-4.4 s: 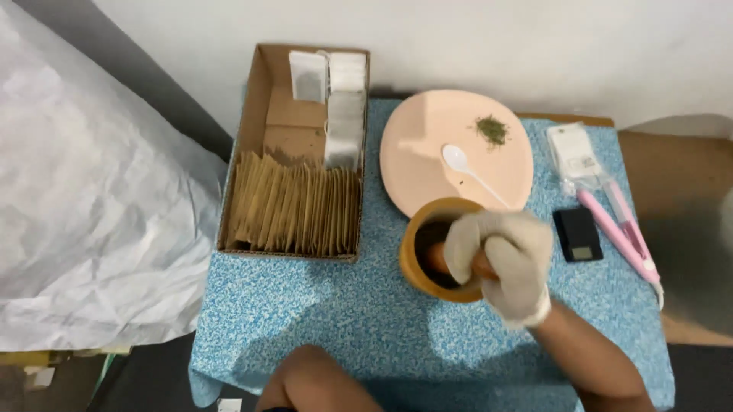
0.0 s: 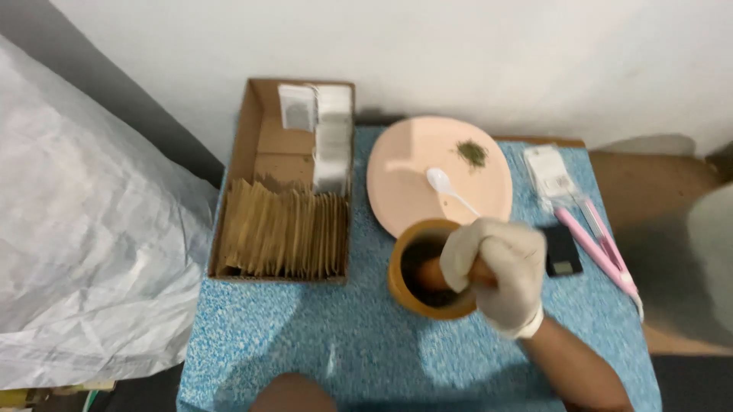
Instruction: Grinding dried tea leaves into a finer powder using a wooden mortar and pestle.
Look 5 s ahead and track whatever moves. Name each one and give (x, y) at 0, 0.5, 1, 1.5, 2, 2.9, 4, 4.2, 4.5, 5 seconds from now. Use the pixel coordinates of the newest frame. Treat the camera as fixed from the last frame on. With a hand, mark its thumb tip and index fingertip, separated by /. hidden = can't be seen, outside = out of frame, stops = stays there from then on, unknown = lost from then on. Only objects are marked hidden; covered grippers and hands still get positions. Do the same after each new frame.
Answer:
wooden pestle: (456, 274) (460, 258) (466, 266) (470, 263) (458, 263) (459, 282) (481, 288) (482, 281) (483, 282) (470, 264)
right hand: (478, 248)/(466, 283) (498, 228)/(469, 263) (494, 249)/(464, 281) (488, 257)/(468, 275) (474, 256)/(459, 277) (469, 254)/(460, 287) (494, 257)/(479, 295) (507, 251)/(488, 288) (484, 252)/(465, 278) (502, 240)/(472, 271)

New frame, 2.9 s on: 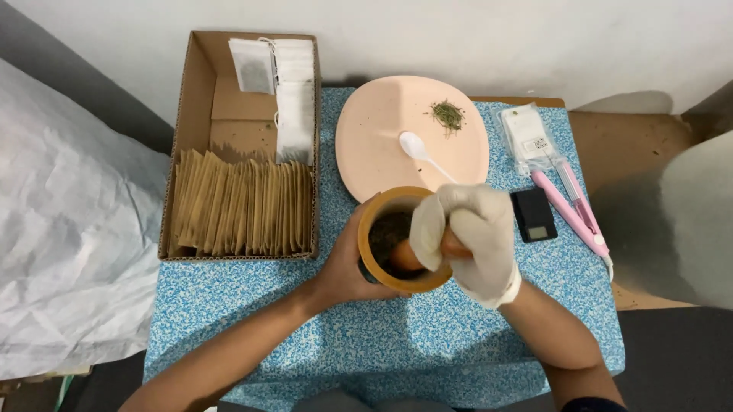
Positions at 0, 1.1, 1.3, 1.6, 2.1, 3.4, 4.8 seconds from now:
wooden pestle: (428, 251) (452, 256) (453, 248) (456, 249) (440, 231) (429, 246) (423, 239)
right hand: (440, 219)/(430, 256) (466, 222)/(450, 263) (480, 215)/(460, 255) (456, 217)/(436, 245) (474, 203)/(444, 238) (478, 208)/(450, 242) (434, 214)/(422, 257)

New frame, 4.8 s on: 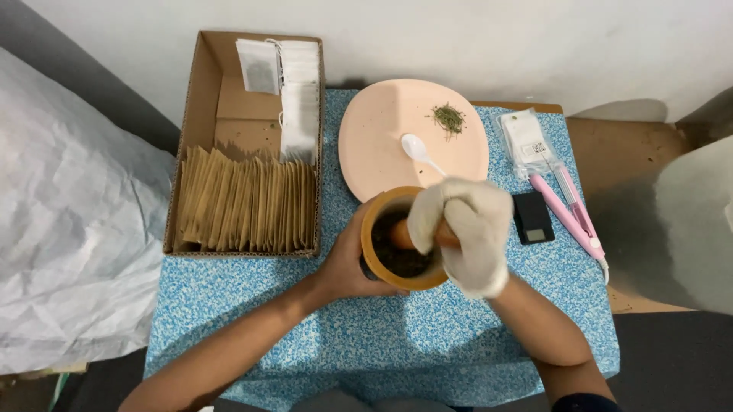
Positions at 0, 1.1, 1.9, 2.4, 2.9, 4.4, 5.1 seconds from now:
wooden pestle: (426, 235) (443, 238) (435, 235) (428, 238) (435, 227) (435, 237) (444, 230)
right hand: (437, 211)/(424, 252) (447, 218)/(434, 252) (450, 214)/(428, 251) (440, 222)/(415, 254) (457, 213)/(432, 246) (480, 196)/(435, 232) (492, 178)/(448, 211)

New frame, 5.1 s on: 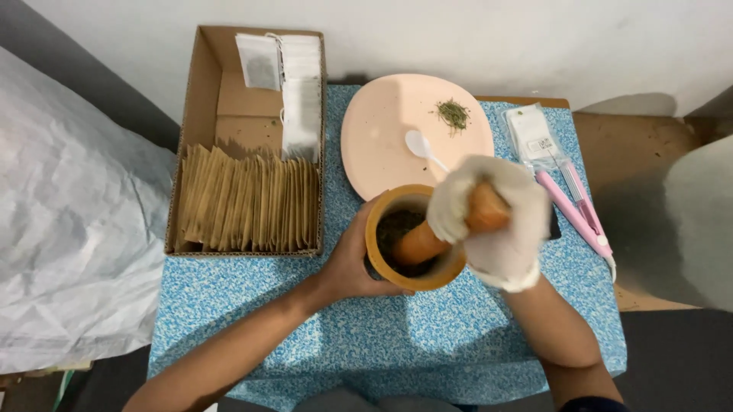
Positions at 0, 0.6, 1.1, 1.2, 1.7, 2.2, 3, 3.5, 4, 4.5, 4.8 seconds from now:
wooden pestle: (451, 229) (445, 216) (449, 229) (443, 225) (444, 227) (434, 236) (440, 229) (441, 231) (434, 243) (439, 235) (435, 240)
right hand: (501, 175)/(456, 209) (505, 183)/(451, 212) (461, 206)/(433, 246) (469, 206)/(436, 245) (468, 208)/(434, 248) (436, 234)/(426, 266) (472, 200)/(428, 244) (475, 195)/(425, 237) (446, 239)/(424, 262) (475, 211)/(431, 252) (469, 211)/(430, 256)

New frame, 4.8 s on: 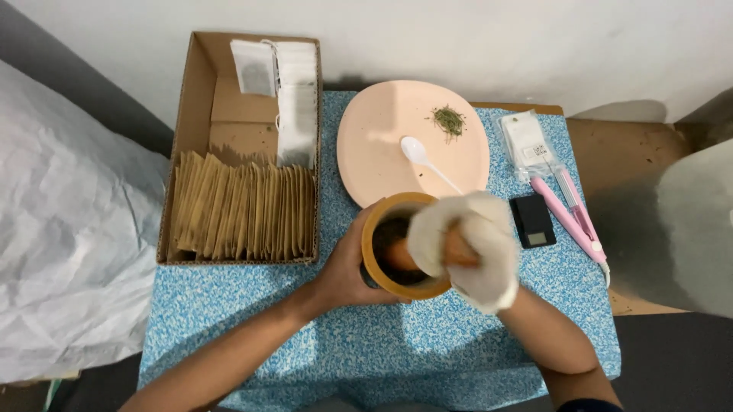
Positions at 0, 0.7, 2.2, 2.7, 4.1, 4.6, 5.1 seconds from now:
wooden pestle: (434, 250) (449, 249) (444, 248) (450, 248) (449, 230) (455, 240) (450, 254)
right hand: (470, 221)/(429, 265) (462, 222)/(431, 267) (486, 214)/(439, 240) (494, 211)/(444, 252) (493, 208)/(440, 238) (477, 232)/(436, 244) (480, 250)/(440, 273)

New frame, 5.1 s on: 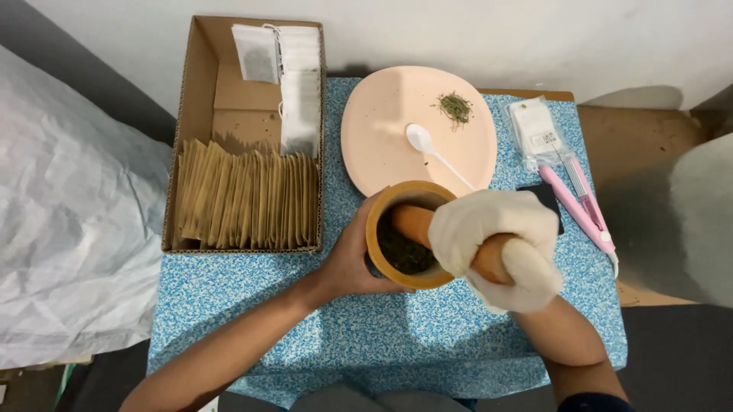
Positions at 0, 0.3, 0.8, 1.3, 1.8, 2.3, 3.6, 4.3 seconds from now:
wooden pestle: (456, 243) (452, 241) (459, 250) (447, 235) (452, 244) (453, 225) (460, 218) (436, 223)
right hand: (487, 238)/(446, 263) (460, 232)/(433, 255) (468, 226)/(438, 267) (456, 229)/(436, 251) (469, 235)/(440, 249) (483, 195)/(451, 240) (454, 179)/(450, 201) (452, 197)/(479, 256)

